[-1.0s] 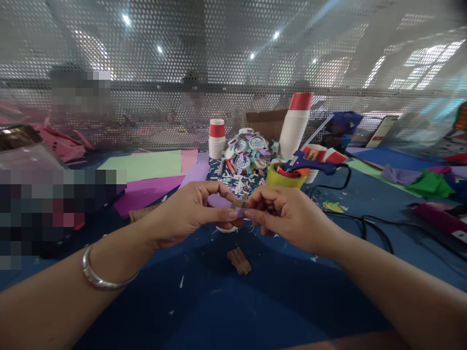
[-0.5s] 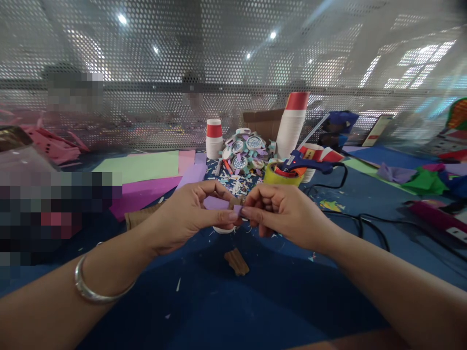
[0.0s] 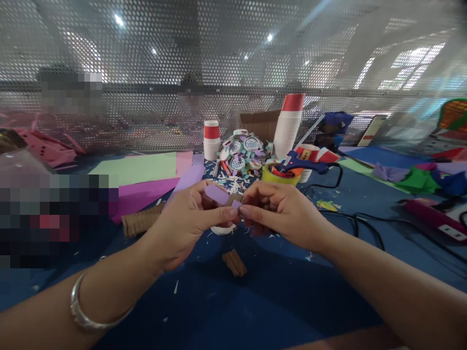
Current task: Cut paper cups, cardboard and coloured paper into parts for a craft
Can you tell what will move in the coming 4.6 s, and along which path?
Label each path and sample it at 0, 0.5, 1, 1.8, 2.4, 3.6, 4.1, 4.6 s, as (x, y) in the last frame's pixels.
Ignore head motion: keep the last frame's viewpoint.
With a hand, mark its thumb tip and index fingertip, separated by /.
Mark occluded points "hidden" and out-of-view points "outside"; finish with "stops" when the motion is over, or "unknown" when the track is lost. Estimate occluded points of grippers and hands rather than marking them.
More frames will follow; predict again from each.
purple paper strip with cardboard centre: (234, 202) (232, 196) (231, 201) (226, 197) (227, 202) (223, 206) stops
blue hot glue gun: (301, 163) (301, 163) (301, 163) (301, 163) (299, 163) (265, 162) stops
left hand: (245, 210)/(233, 198) (241, 201)/(237, 199) (234, 208)/(224, 184) (229, 205)/(227, 195) (228, 208)/(228, 199) (229, 211)/(225, 197) (229, 213)/(224, 194) (227, 212)/(222, 194)
right hand: (238, 210)/(245, 213) (236, 210)/(242, 215) (240, 203)/(248, 210) (292, 163)/(294, 165) (300, 172)/(302, 159) (274, 178)/(279, 157) (273, 180)/(276, 161) (274, 177)/(276, 161)

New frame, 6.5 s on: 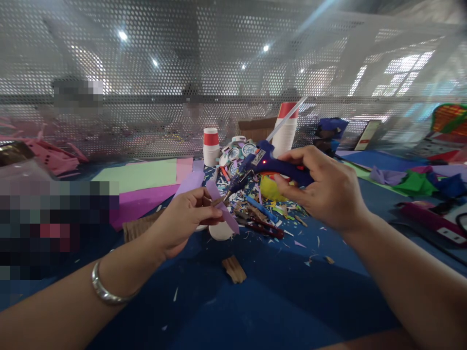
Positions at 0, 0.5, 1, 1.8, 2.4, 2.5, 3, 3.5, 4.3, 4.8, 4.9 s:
purple paper strip with cardboard centre: (220, 204) (222, 203) (225, 206) (233, 205) (234, 205) (234, 205) (236, 208) (234, 210) (231, 203) stops
blue hot glue gun: (267, 163) (307, 143) (296, 163) (300, 166) stops
left hand: (226, 211)/(222, 205) (229, 211)/(224, 205) (233, 216)/(229, 208) (234, 206)/(237, 211) (236, 210)/(238, 216) (237, 210)/(238, 217) (238, 213)/(240, 225) (236, 213)/(236, 222) (235, 204)/(233, 205) (241, 208)/(236, 209) (241, 209)/(236, 209)
right hand: (278, 176)/(280, 161) (306, 157)/(317, 144) (293, 168)/(298, 157) (235, 209)/(252, 222) (236, 209)/(255, 222) (236, 210)/(254, 221) (235, 213)/(246, 217) stops

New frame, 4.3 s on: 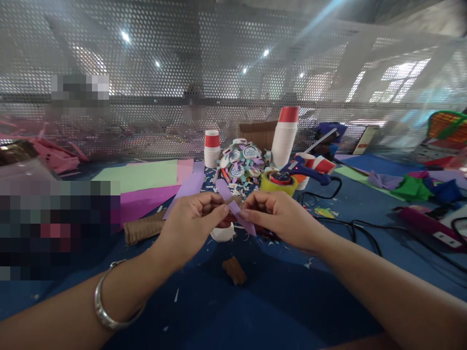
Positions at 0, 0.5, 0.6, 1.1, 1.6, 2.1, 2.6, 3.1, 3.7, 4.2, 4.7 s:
purple paper strip with cardboard centre: (233, 205) (234, 206) (234, 206) (234, 207) (235, 207) (229, 201) (226, 206) (229, 204) (229, 211) (231, 216) (230, 215)
white paper cup base: (222, 233) (222, 233) (222, 233) (222, 233) (222, 233) (222, 233) (222, 233) (222, 233) (222, 233) (223, 232) (225, 223)
left hand: (237, 206)/(235, 207) (244, 210)/(239, 211) (243, 210)/(238, 211) (241, 213)/(238, 214) (242, 210)/(240, 213) (232, 198)/(233, 202) (230, 205)/(230, 185) (222, 187)/(232, 202) (222, 193)/(222, 198) (227, 242)/(231, 203) (235, 231)/(230, 190)
right hand: (238, 213)/(246, 220) (236, 214)/(245, 221) (236, 214)/(246, 221) (239, 215)/(246, 221) (238, 217)/(245, 221) (239, 206)/(245, 217) (246, 203)/(249, 202) (246, 200)/(248, 199) (246, 207)/(247, 207) (247, 211)/(246, 212) (247, 213)/(246, 213)

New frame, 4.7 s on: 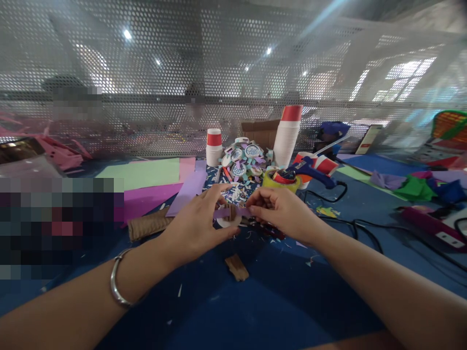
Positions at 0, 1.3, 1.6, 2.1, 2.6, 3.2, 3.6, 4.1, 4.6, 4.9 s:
purple paper strip with cardboard centre: (233, 213) (231, 208) (231, 208) (213, 190) (211, 186) (232, 209) (237, 202) (235, 209) (218, 183) (206, 172)
white paper cup base: (228, 220) (229, 215) (229, 215) (208, 194) (207, 190) (231, 213) (238, 208) (236, 213) (213, 186) (197, 176)
left hand: (237, 229)/(233, 188) (238, 222)/(228, 208) (238, 221)/(229, 212) (222, 196)/(211, 192) (221, 195)/(211, 188) (240, 224)/(237, 204) (235, 233)/(225, 169) (239, 235)/(243, 192) (224, 204)/(222, 173) (214, 188)/(207, 161)
right hand: (250, 211)/(249, 211) (250, 208)/(250, 209) (251, 207)/(250, 209) (255, 198)/(255, 200) (249, 208)/(248, 212) (241, 207)/(242, 205) (245, 202)/(246, 204) (240, 206)/(245, 211) (248, 193)/(249, 196) (230, 218)/(230, 224)

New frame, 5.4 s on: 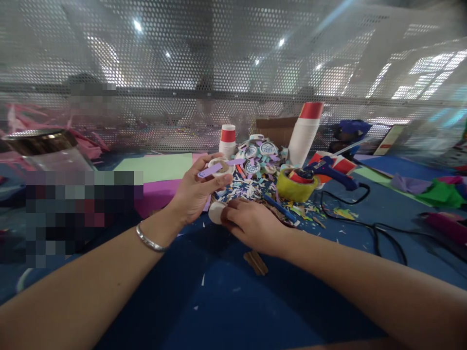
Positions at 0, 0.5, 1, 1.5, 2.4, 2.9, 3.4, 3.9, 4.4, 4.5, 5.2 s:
purple paper strip with cardboard centre: (223, 165) (226, 169) (227, 172) (239, 189) (236, 203) (237, 205) (237, 204) (237, 204) (236, 206) hidden hidden
white paper cup base: (218, 169) (222, 172) (223, 175) (238, 188) (249, 214) (249, 217) (249, 215) (250, 210) (248, 210) (248, 208) (248, 195)
white paper cup base: (217, 212) (238, 229) (241, 228) (259, 198) (257, 203) (258, 207) (259, 207) (259, 203) (257, 203) (256, 203) (254, 198)
left hand: (234, 178)/(225, 156) (236, 180)/(228, 160) (237, 184)/(227, 164) (252, 206)/(246, 178) (262, 227)/(259, 198) (262, 232)/(262, 205) (263, 229)/(265, 206) (263, 222)/(262, 198) (264, 220)/(262, 201) (265, 215)/(263, 200) (254, 201)/(258, 185)
right hand: (227, 221)/(224, 224) (246, 217)/(246, 220) (240, 236)/(240, 220) (259, 209)/(255, 188) (263, 217)/(255, 197) (262, 220)/(255, 201) (264, 220)/(256, 205) (264, 215)/(257, 201) (266, 215)/(252, 204) (267, 215)/(251, 204) (264, 202)/(255, 191)

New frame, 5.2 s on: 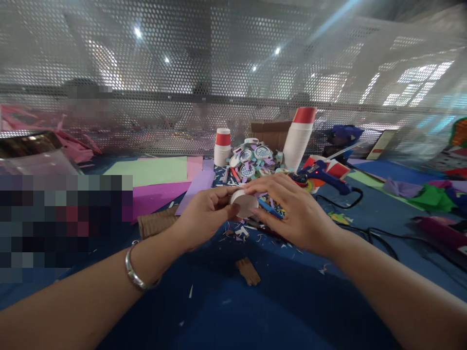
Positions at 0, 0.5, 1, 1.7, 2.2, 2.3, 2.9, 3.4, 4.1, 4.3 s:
purple paper strip with cardboard centre: hidden hidden hidden hidden hidden hidden (271, 206) (258, 204) (239, 202) (246, 194)
white paper cup base: (244, 204) (245, 203) (245, 203) (247, 205) (249, 209) (249, 209) (248, 205) (248, 212) (258, 204) (264, 199)
left hand: (246, 207)/(251, 191) (250, 207)/(252, 193) (254, 210)/(254, 197) (253, 214)/(252, 204) (253, 215)/(253, 208) (252, 214)/(253, 206) (245, 203)/(251, 194) (248, 205)/(256, 193) (262, 223)/(256, 184) (263, 227)/(262, 182)
right hand: (256, 208)/(246, 197) (258, 200)/(249, 198) (261, 200)/(250, 199) (258, 198)/(256, 200) (251, 208)/(256, 201) (250, 209)/(256, 201) (253, 207)/(258, 200) (252, 208)/(251, 202) (265, 192)/(263, 195) (271, 186)/(267, 189)

